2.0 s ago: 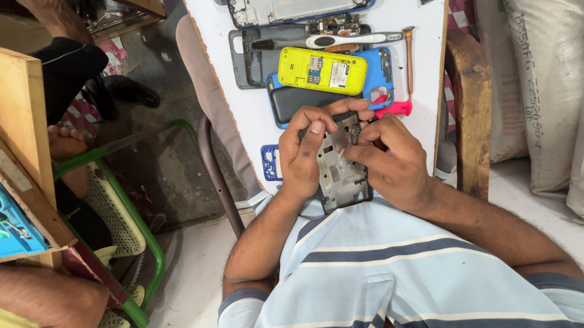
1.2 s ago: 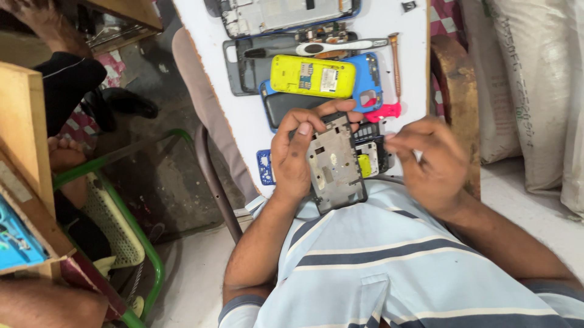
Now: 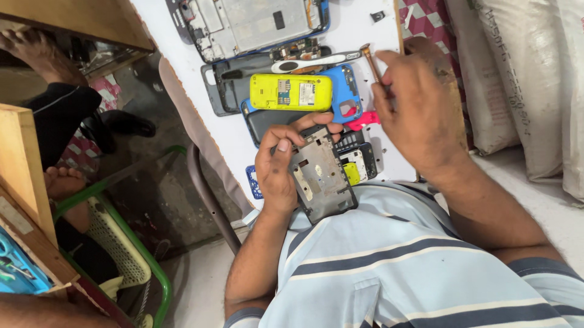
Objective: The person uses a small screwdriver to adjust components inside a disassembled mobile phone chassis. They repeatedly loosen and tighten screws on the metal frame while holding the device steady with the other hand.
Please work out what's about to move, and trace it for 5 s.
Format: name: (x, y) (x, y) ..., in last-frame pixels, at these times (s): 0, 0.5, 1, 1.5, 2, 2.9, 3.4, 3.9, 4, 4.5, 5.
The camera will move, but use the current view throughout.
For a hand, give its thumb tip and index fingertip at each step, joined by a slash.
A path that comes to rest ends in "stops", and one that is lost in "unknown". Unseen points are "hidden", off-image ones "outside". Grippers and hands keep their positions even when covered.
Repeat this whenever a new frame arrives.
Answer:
copper-colored precision screwdriver: (375, 75) (404, 108) (335, 155) (326, 161) (327, 166) (330, 161) (330, 159) (337, 154) (335, 158) (344, 160) (353, 159)
left hand: (284, 137)/(301, 143) (283, 140)/(299, 145) (284, 141)/(301, 144) (284, 141)/(300, 143) (289, 137)/(305, 136) (288, 136)/(308, 129) stops
right hand: (374, 89)/(382, 54) (389, 121)/(425, 58) (335, 162)/(334, 137) (319, 166)/(317, 147) (316, 166)/(314, 153) (320, 165)/(322, 151) (323, 166)/(323, 146) (330, 161)/(338, 131) (331, 165)/(336, 140) (343, 158)/(342, 141) (350, 158)/(358, 139)

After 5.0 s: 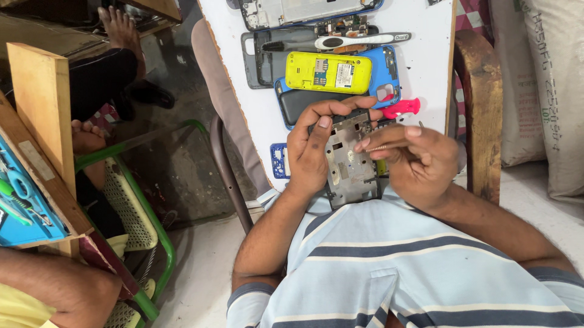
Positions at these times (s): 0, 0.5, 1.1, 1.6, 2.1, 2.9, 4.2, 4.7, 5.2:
copper-colored precision screwdriver: (388, 146) (376, 143) (368, 145) (369, 143) (368, 144) (370, 150) (367, 142) (379, 147) (391, 158)
right hand: (385, 144)/(406, 123) (371, 141)/(384, 122) (365, 142)/(372, 123) (366, 142)/(372, 123) (365, 144)/(371, 125) (364, 150)/(372, 134) (362, 144)/(373, 124) (374, 150)/(389, 128) (386, 160)/(400, 139)

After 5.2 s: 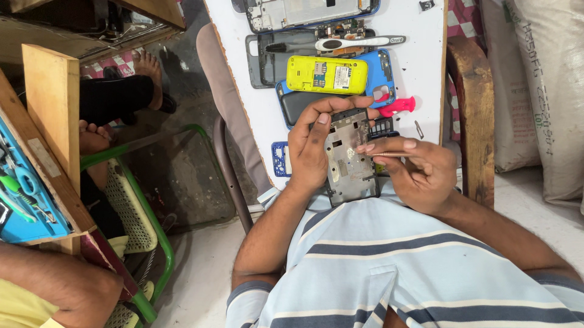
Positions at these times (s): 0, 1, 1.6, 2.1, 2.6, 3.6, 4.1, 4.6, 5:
copper-colored precision screwdriver: (388, 154) (390, 163) (383, 191) (401, 162) (408, 118) (424, 96) (406, 110) (427, 108) (408, 126)
small thin metal strip: (351, 153) (351, 153) (351, 153) (355, 163) (361, 135) (361, 127) (362, 127) (380, 110) (367, 122)
left hand: (325, 114)/(347, 105) (323, 115)/(344, 104) (321, 115)/(343, 105) (324, 116)/(341, 110) (350, 132)/(349, 123) (350, 129)/(350, 129) (349, 130)/(350, 128) (347, 128)/(349, 128) (339, 125)/(350, 128)
right hand: (383, 157)/(395, 135) (390, 166)/(404, 148) (379, 196)/(385, 196) (396, 167)/(409, 151) (400, 121)/(430, 96) (413, 101)/(448, 62) (382, 124)/(389, 82) (389, 111)/(389, 105) (377, 125)/(376, 120)

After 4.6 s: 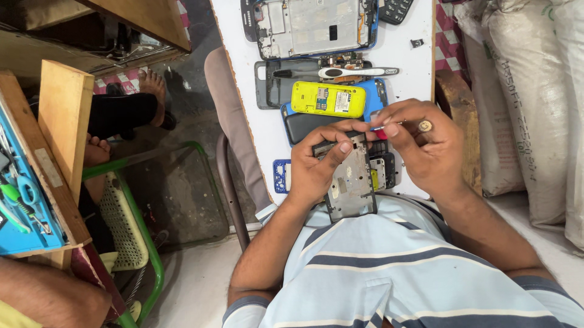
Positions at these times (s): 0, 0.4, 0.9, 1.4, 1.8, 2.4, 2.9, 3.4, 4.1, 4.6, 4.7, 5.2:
gray metal phone chassis: (349, 179) (349, 179) (350, 182) (353, 179) (360, 178) (359, 172) (349, 177) (365, 183) (343, 175) stops
copper-colored precision screwdriver: (422, 128) (405, 144) (366, 161) (426, 140) (453, 122) (489, 130) (459, 150) (450, 171) (426, 166) (438, 130) (430, 131) (428, 139)
small thin metal strip: (381, 128) (368, 139) hidden hidden hidden (440, 129) (414, 128) (410, 146) (392, 164) (407, 166) (402, 168) (399, 166)
left hand: (348, 144)/(350, 144) (341, 141)/(351, 144) (338, 139)/(349, 143) (334, 135)/(351, 137) (333, 133)/(351, 137) (326, 129)/(346, 130) (333, 146)/(340, 136) (346, 146)/(344, 138) (395, 182)/(391, 170) (398, 173)/(396, 166) (398, 171)/(394, 164) (393, 170)/(394, 154)
right hand: (388, 129)/(388, 124) (377, 142)/(375, 138) (348, 150)/(349, 138) (401, 126)/(402, 117) (445, 114)/(440, 98) (452, 129)/(443, 124) (422, 126)/(428, 122) (426, 151)/(419, 145) (398, 153)/(398, 149) (437, 133)/(431, 117) (439, 128)/(429, 121) (434, 136)/(427, 134)

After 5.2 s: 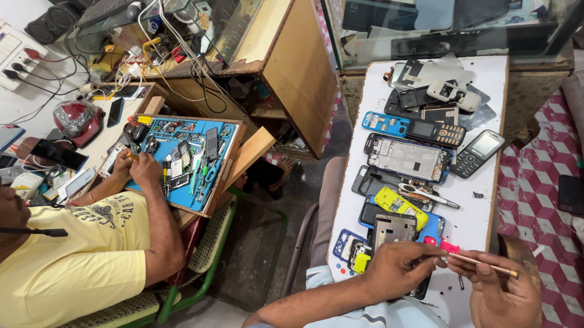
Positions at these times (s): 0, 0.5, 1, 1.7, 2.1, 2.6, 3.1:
copper-colored precision screwdriver: (479, 264) (471, 262) (471, 260) (466, 260) (468, 263) (471, 266) (474, 266)
left hand: (436, 262)/(441, 251) (434, 257)/(433, 250) (433, 256)/(432, 251) (433, 257)/(433, 253) (433, 258)/(433, 256) (432, 251)/(437, 263) (436, 264)/(440, 258)
right hand: (485, 264)/(480, 260) (476, 263)/(485, 252) (476, 261)/(484, 251) (469, 261)/(479, 252) (467, 265)/(484, 250) (473, 267)/(488, 258) (475, 267)/(490, 262)

